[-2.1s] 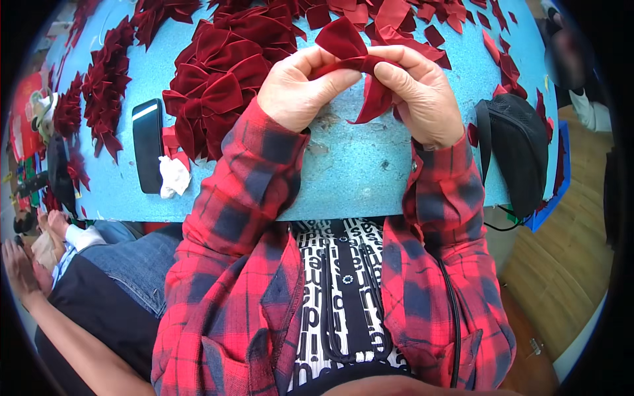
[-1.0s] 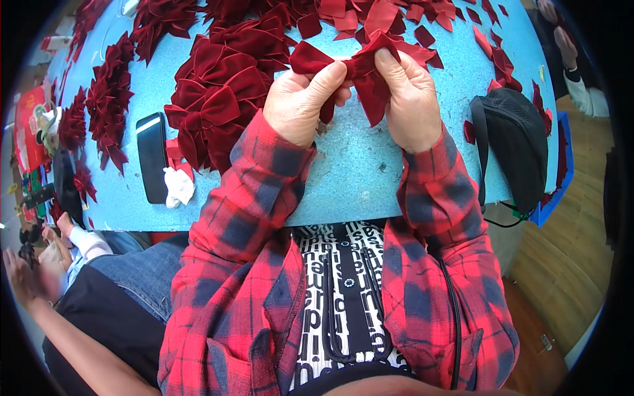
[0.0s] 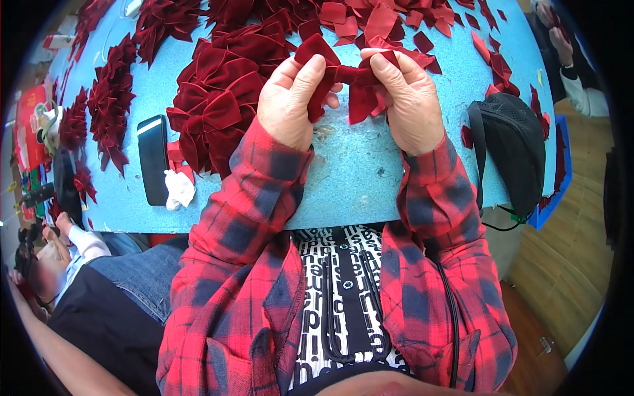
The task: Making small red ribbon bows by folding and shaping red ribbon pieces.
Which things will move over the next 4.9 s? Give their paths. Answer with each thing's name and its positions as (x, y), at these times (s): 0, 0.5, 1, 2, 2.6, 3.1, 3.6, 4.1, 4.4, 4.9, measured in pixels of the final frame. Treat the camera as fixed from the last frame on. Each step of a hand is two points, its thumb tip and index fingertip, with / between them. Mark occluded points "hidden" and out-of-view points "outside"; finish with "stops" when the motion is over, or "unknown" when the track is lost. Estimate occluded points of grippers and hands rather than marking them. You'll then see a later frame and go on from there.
dark red velvet bow: (345, 74) (352, 58) (352, 62) (347, 66) (356, 69) (366, 71) (356, 66) (334, 59) (334, 59) (326, 64)
left hand: (316, 61)/(327, 54) (342, 96)/(343, 89) (341, 99)/(358, 102) (315, 60)/(319, 47) (342, 75)/(336, 48) (341, 99)/(351, 100) (344, 82)/(339, 55) (313, 59)/(328, 65) (313, 60)/(326, 65) (330, 72)/(332, 51)
right hand: (377, 60)/(360, 53) (433, 70)/(396, 76) (365, 78)/(356, 84) (390, 59)/(368, 49) (387, 60)/(374, 49) (406, 60)/(384, 45) (450, 49)/(400, 51) (389, 55)/(364, 55) (355, 85)/(348, 82) (348, 86)/(342, 84)

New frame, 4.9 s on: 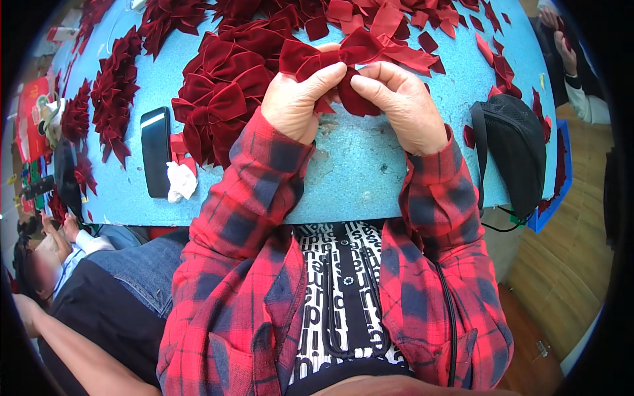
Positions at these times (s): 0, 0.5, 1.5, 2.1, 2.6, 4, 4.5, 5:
dark red velvet bow: (333, 59) (341, 63) (344, 72) (374, 92) (372, 92) (364, 84) (373, 109) (369, 153)
left hand: (337, 68)/(339, 47) (347, 73)/(351, 50) (293, 39)/(330, 40) (364, 90)/(374, 67) (370, 92)/(372, 78) (358, 83)/(362, 59) (372, 119)/(380, 94) (341, 129)/(337, 111)
right hand: (354, 82)/(347, 80) (361, 75)/(349, 66) (375, 82)/(366, 75) (420, 110)/(397, 91) (417, 101)/(418, 87) (358, 121)/(363, 117) (372, 199)/(374, 187) (438, 168)/(442, 157)

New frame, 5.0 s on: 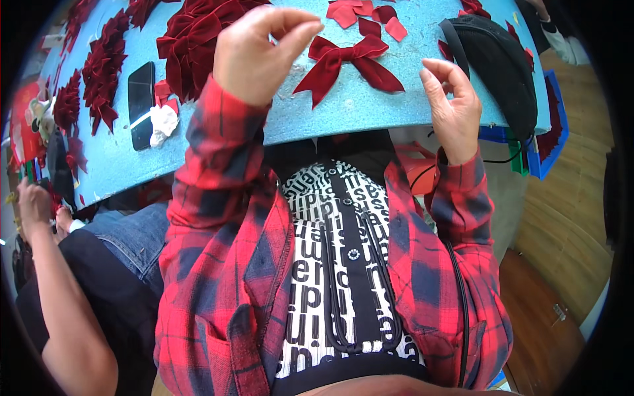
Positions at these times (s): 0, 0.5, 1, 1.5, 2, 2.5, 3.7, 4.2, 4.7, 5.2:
dark red velvet bow: (347, 54) (347, 52) (347, 52) (340, 53) (344, 52) (343, 53) (341, 51) (346, 50) (346, 51) (345, 34)
left hand: (314, 33)/(309, 21) (331, 79)/(341, 65) (328, 88)/(339, 72) (368, 137)/(365, 87) (383, 128)/(382, 78) (384, 136)/(384, 87) (319, 88)/(321, 77) (302, 43)/(294, 39) (325, 32)/(315, 33) (311, 13)/(315, 14)
right hand: (423, 73)/(425, 65) (371, 73)/(384, 75) (379, 77)/(377, 76) (351, 87)/(338, 48) (334, 35)/(320, 20) (321, 40)/(322, 36) (358, 69)/(347, 29) (400, 37)/(404, 34) (379, 42)/(386, 40) (386, 32)/(364, 22)

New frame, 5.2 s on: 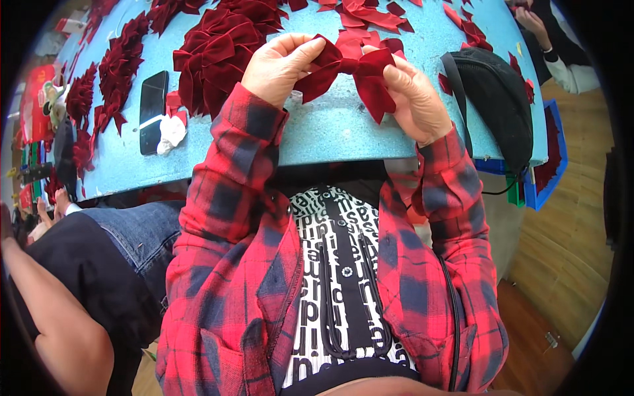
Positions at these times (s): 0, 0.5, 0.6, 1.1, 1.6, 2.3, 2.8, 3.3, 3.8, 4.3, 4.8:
dark red velvet bow: (349, 65) (350, 53) (349, 51) (307, 10) (218, 46) stops
crumpled white tissue: (171, 134) (171, 134) (171, 134) (171, 134) (171, 134) (171, 134) (174, 125) (298, 136) (493, 345) (502, 341) (526, 330)
left hand: (318, 43)/(323, 43) (282, 29)/(308, 43) (290, 33)/(311, 46) (311, 103)/(323, 111) (323, 114)/(330, 118) (337, 154)/(338, 131) (182, 132)/(177, 117) (292, 151)/(278, 98) (416, 334)/(435, 325) (408, 325)/(428, 319) (359, 325)/(375, 325)
right hand: (386, 66)/(367, 54) (380, 53)/(369, 50) (379, 50)/(367, 49) (348, 1)/(332, 3) (267, 2)/outside (339, 41)/(331, 37) (335, 44)/(325, 40) (324, 70)/(314, 64) (347, 82)/(338, 76) stops

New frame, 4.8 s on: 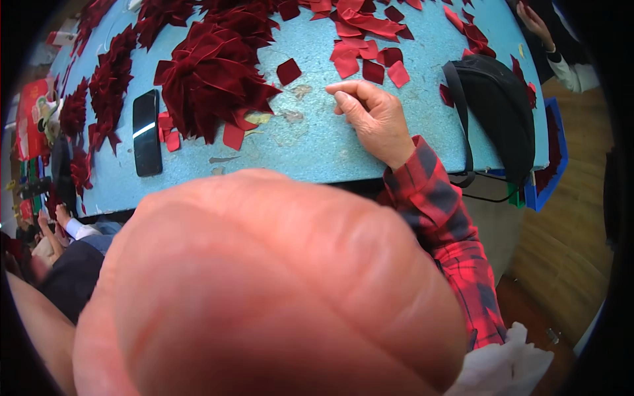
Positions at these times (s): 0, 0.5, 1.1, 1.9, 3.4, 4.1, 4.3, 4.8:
crumpled white tissue: (505, 366) (518, 342) (416, 103) (436, 205) hidden hidden hidden hidden
left hand: (352, 359)/(365, 364) (365, 361)/(379, 371) (387, 124)/(390, 105) (388, 160)/(408, 163) (381, 131)/(390, 123) (383, 134)/(390, 125) (383, 133)/(390, 125) (382, 126)/(390, 118)

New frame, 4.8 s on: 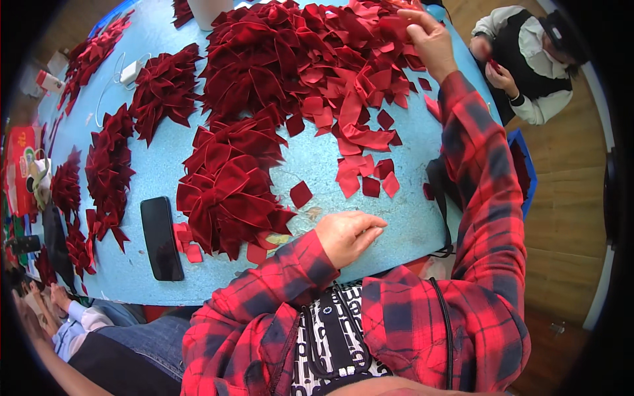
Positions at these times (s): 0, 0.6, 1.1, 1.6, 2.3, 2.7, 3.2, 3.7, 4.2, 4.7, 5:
long red ribbon strip: (394, 32) (372, 220) (352, 237) (333, 217) (321, 159) (305, 175) (300, 229) (333, 244) (299, 247) (294, 252) (285, 254)
left hand: (378, 230)/(383, 222) (350, 195)/(365, 191) (344, 256)/(350, 234) (250, 275)/(244, 264) (164, 245)/(150, 228) (176, 246)/(167, 230) (196, 272)/(184, 261) (266, 255)/(261, 241) (247, 261)/(244, 250) (279, 261)/(258, 251) (263, 260)/(245, 258)
right hand: (405, 27)/(398, 13) (394, 229)/(381, 227) (356, 248)/(349, 229) (368, 176)/(358, 167) (439, 115)/(429, 103) (447, 128)/(434, 117) (446, 135)/(437, 124) (296, 263)/(280, 233) (297, 234)/(289, 218) (297, 248)/(287, 236) (287, 247)/(281, 235)

